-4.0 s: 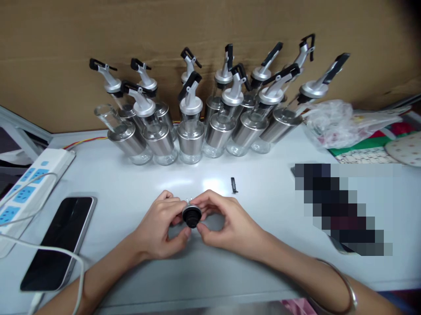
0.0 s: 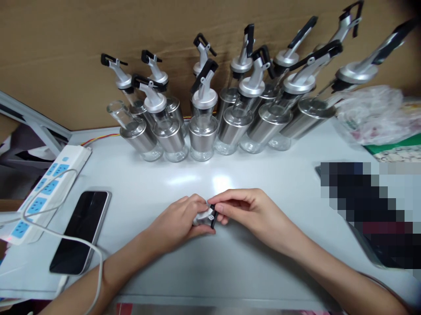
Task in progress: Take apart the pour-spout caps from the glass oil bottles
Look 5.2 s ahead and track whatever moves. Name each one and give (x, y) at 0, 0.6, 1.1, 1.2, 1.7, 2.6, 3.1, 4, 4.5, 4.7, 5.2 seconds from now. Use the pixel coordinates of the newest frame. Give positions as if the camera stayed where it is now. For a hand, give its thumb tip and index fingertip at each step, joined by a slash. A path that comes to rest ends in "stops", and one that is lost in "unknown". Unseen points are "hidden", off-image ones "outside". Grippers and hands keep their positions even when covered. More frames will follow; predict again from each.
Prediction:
silver pour spout body: (203, 216) (203, 217) (201, 217) (200, 217) (204, 225) (201, 215) (204, 213) (200, 212) (202, 224) (206, 212) (267, 206)
black ribbed spout stopper: hidden hidden hidden hidden hidden (193, 208) (194, 209) (192, 207) (191, 223) (196, 209) (263, 219)
black spout lever: (214, 219) (212, 220) (209, 218) (207, 218) (216, 225) (215, 234) (219, 230) (212, 228) (214, 237) (220, 230) (272, 196)
left hand: (214, 231)/(208, 213) (214, 241)/(205, 215) (217, 240)/(201, 218) (216, 238)/(200, 217) (209, 228)/(206, 227) (212, 244)/(207, 206) (205, 226)/(205, 202) (196, 217)/(201, 205) (213, 253)/(209, 214) (201, 238)/(206, 201) (120, 104)/(63, 84)
right hand: (214, 207)/(209, 206) (210, 212)/(216, 210) (205, 217)/(216, 211) (205, 216)/(215, 211) (207, 235)/(206, 214) (214, 249)/(218, 226) (215, 247)/(222, 219) (210, 242)/(216, 221) (213, 239)/(214, 221) (223, 228)/(220, 212) (261, 172)/(249, 185)

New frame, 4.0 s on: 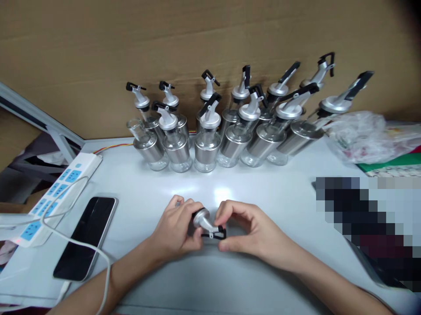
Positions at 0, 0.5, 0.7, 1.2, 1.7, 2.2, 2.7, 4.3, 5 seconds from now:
silver pour spout body: (204, 220) (206, 234) (211, 223) (270, 220) (248, 231) hidden (149, 246) (135, 123) (137, 122)
black ribbed spout stopper: (197, 215) (196, 230) (201, 216) (262, 227) (240, 232) hidden hidden (143, 132) (144, 132)
black spout lever: (216, 234) (219, 243) (224, 236) (269, 206) hidden hidden hidden (131, 111) (133, 111)
glass oil bottle with steel sleeve: (149, 149) (149, 149) (149, 149) (149, 149) (174, 195) (193, 213) (192, 219) (150, 152) (151, 153)
left hand: (200, 226)/(205, 214) (217, 260)/(212, 223) (206, 243)/(210, 210) (142, 123)/(101, 107) (173, 182)/(163, 167) (199, 219)/(195, 194) (197, 224)/(190, 214) (117, 121)/(142, 121) (135, 123)/(148, 127)
right hand: (214, 249)/(220, 230) (217, 244)/(217, 229) (227, 234)/(223, 220) (260, 184)/(249, 196) (255, 196)/(242, 211) (191, 187)/(171, 209) (157, 209)/(162, 229) (230, 177)/(213, 167) (312, 95)/(301, 111)

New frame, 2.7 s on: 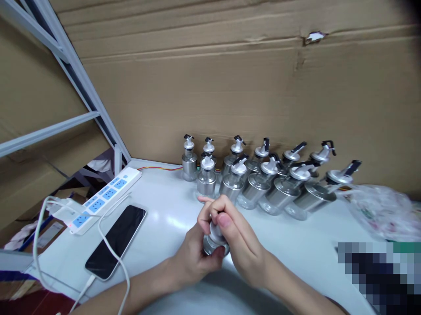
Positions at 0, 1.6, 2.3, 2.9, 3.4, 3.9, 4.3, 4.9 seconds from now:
silver pour spout body: (216, 230) (185, 157) (185, 156) (186, 156) (186, 156) (185, 160) (184, 157) (239, 212)
black ribbed spout stopper: hidden (184, 162) (184, 162) (184, 162) hidden hidden hidden (229, 211)
black spout lever: hidden (184, 149) (184, 148) (185, 149) (185, 149) (185, 153) (186, 150) (263, 209)
glass oil bottle with steel sleeve: (214, 245) (187, 178) (188, 179) (189, 179) (189, 179) (187, 183) (181, 183) (199, 214)
left hand: (222, 247)/(216, 237) (171, 152)/(184, 154) (180, 155)/(187, 159) (170, 154)/(174, 155) (178, 154)/(175, 150) (196, 160)/(188, 159) (204, 163)/(191, 167) (238, 214)/(231, 219)
right hand: (217, 214)/(211, 231) (252, 215)/(237, 203) (324, 165)/(316, 175) unknown

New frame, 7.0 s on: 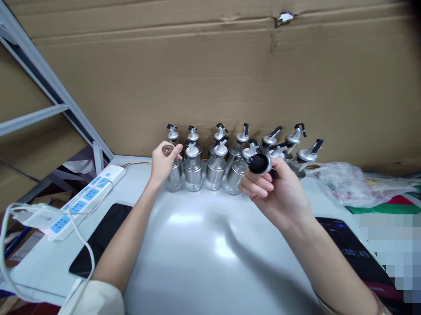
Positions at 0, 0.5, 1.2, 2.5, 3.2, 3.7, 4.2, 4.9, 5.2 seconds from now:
silver pour spout body: (265, 163) (261, 166) (212, 217) (216, 236) (214, 245) (210, 247) (215, 252) (205, 233) (204, 231)
black ribbed spout stopper: (257, 164) (252, 166) (204, 221) (211, 240) (208, 251) (206, 253) hidden hidden hidden
black spout lever: (273, 173) (270, 175) (219, 210) (222, 226) (220, 230) (215, 234) (227, 240) (232, 288) (227, 271)
left hand: (183, 144)/(174, 152) (175, 145)/(165, 143) (215, 220)/(211, 221) (226, 249)/(214, 247) (227, 254)/(209, 248) (229, 261)/(208, 248) (217, 249)/(209, 254) (210, 229)/(203, 235) (212, 227)/(203, 230)
right hand: (259, 159)/(274, 181) (254, 161)/(269, 183) (215, 221)/(217, 213) (218, 228)/(213, 219) (212, 231)/(225, 236) (207, 235)/(226, 240) (224, 225)/(232, 245) (243, 294)/(227, 283) (233, 263)/(233, 272)

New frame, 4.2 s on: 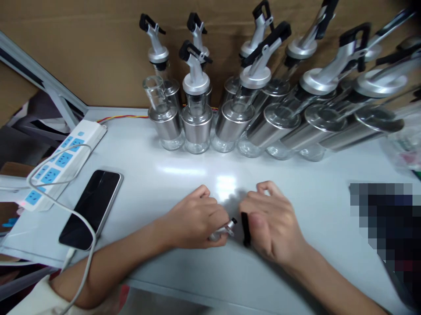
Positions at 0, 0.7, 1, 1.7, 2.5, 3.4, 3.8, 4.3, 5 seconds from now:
silver pour spout body: (222, 231) (210, 209) (209, 207) (217, 189) (217, 188) (217, 189) (217, 188) (221, 194) (233, 210)
black ribbed spout stopper: hidden hidden hidden (209, 195) (209, 193) (209, 193) (208, 193) (211, 198) (220, 211)
black spout lever: (245, 228) (243, 268) (236, 249) (246, 179) (248, 180) (243, 172) stops
left hand: (226, 228)/(216, 232) (218, 203)/(208, 212) (220, 202)/(208, 206) (222, 198)/(217, 187) (222, 197)/(218, 185) (220, 197)/(218, 186) (218, 197)/(218, 187) (222, 205)/(224, 191) (231, 218)/(236, 206)
right hand: (242, 208)/(249, 228) (252, 268)/(236, 262) (244, 238)/(244, 250) (256, 181)/(253, 183) (251, 183)/(249, 181) (246, 185)/(242, 183) (247, 183)/(243, 175) (245, 188)/(234, 183) (248, 194)/(252, 215)

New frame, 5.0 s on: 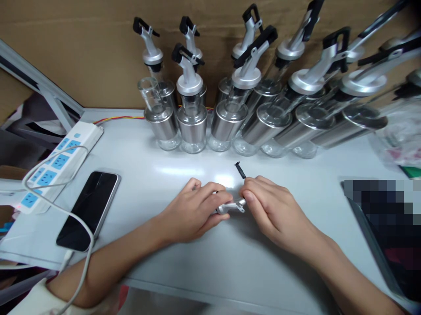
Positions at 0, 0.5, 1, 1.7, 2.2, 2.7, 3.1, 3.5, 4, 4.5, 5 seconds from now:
silver pour spout body: (229, 207) (234, 204) (214, 186) (214, 185) (214, 185) (214, 186) (221, 193) (232, 200) (226, 197) (219, 192) (208, 185)
black ribbed spout stopper: (216, 208) (219, 195) (204, 188) (203, 187) (202, 188) hidden hidden hidden (240, 201) (231, 197) (234, 197)
left hand: (228, 215)/(233, 203) (210, 198)/(231, 204) (213, 192)/(219, 182) (214, 193)/(218, 181) (213, 193)/(218, 181) (220, 198)/(214, 182) (226, 213)/(220, 190) (218, 202)/(223, 187) (216, 199)/(214, 191) (207, 181)/(208, 192) (196, 166)/(191, 192)
right hand: (243, 191)/(248, 211) (236, 187)/(257, 214) (238, 187)/(240, 195) (244, 184)/(248, 189) (246, 191)/(241, 185) (240, 191)/(239, 191) (224, 202)/(216, 194) (237, 191)/(243, 217) (233, 196)/(236, 218) (231, 202)/(229, 201) (241, 201)/(236, 199)

